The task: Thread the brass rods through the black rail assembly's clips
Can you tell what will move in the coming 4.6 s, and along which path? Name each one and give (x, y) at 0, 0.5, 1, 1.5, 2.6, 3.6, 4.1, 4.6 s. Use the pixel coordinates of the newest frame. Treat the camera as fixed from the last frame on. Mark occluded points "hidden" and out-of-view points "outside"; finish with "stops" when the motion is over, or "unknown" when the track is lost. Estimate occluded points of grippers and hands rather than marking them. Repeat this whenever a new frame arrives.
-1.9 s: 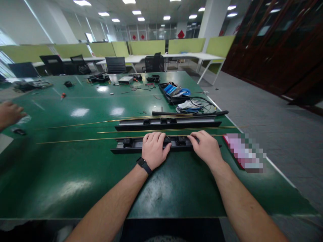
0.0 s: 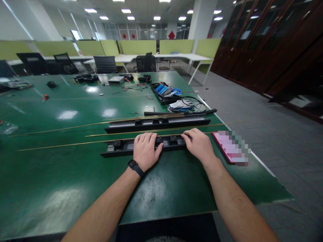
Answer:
long thin brass rod: (120, 140) (120, 140) (121, 140) (121, 140) (123, 139) (127, 139) (130, 139) (131, 139)

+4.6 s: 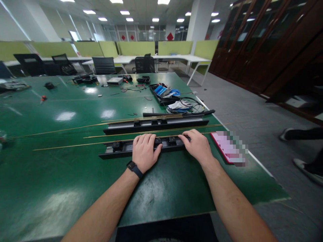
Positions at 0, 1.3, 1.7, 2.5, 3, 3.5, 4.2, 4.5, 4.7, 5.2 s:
long thin brass rod: (130, 140) (134, 139) (134, 139) (138, 139) (139, 139) (140, 138) stops

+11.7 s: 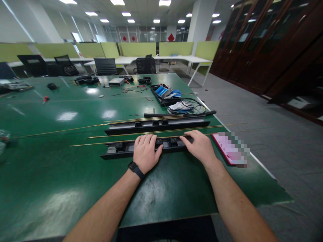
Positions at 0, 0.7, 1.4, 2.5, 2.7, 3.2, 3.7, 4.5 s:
long thin brass rod: (154, 138) (157, 138) (160, 138) (164, 138) (165, 137) (168, 137) (171, 137) (175, 137)

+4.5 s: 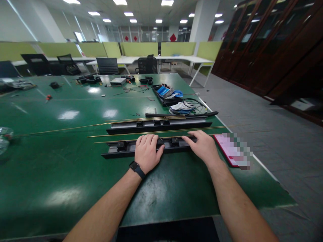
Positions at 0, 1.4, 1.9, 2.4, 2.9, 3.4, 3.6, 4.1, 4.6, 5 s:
long thin brass rod: (176, 137) (182, 137) (185, 137) (189, 137) (189, 136) (192, 136) (192, 136) (196, 136) (196, 136) (199, 136)

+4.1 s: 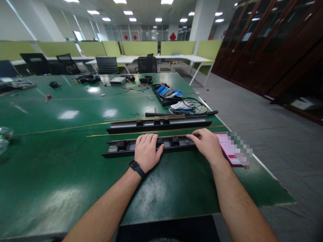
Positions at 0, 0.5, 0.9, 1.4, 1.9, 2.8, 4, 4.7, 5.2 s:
long thin brass rod: (196, 135) (196, 135) (199, 135) (200, 135) (201, 135) (202, 135) (207, 135) stops

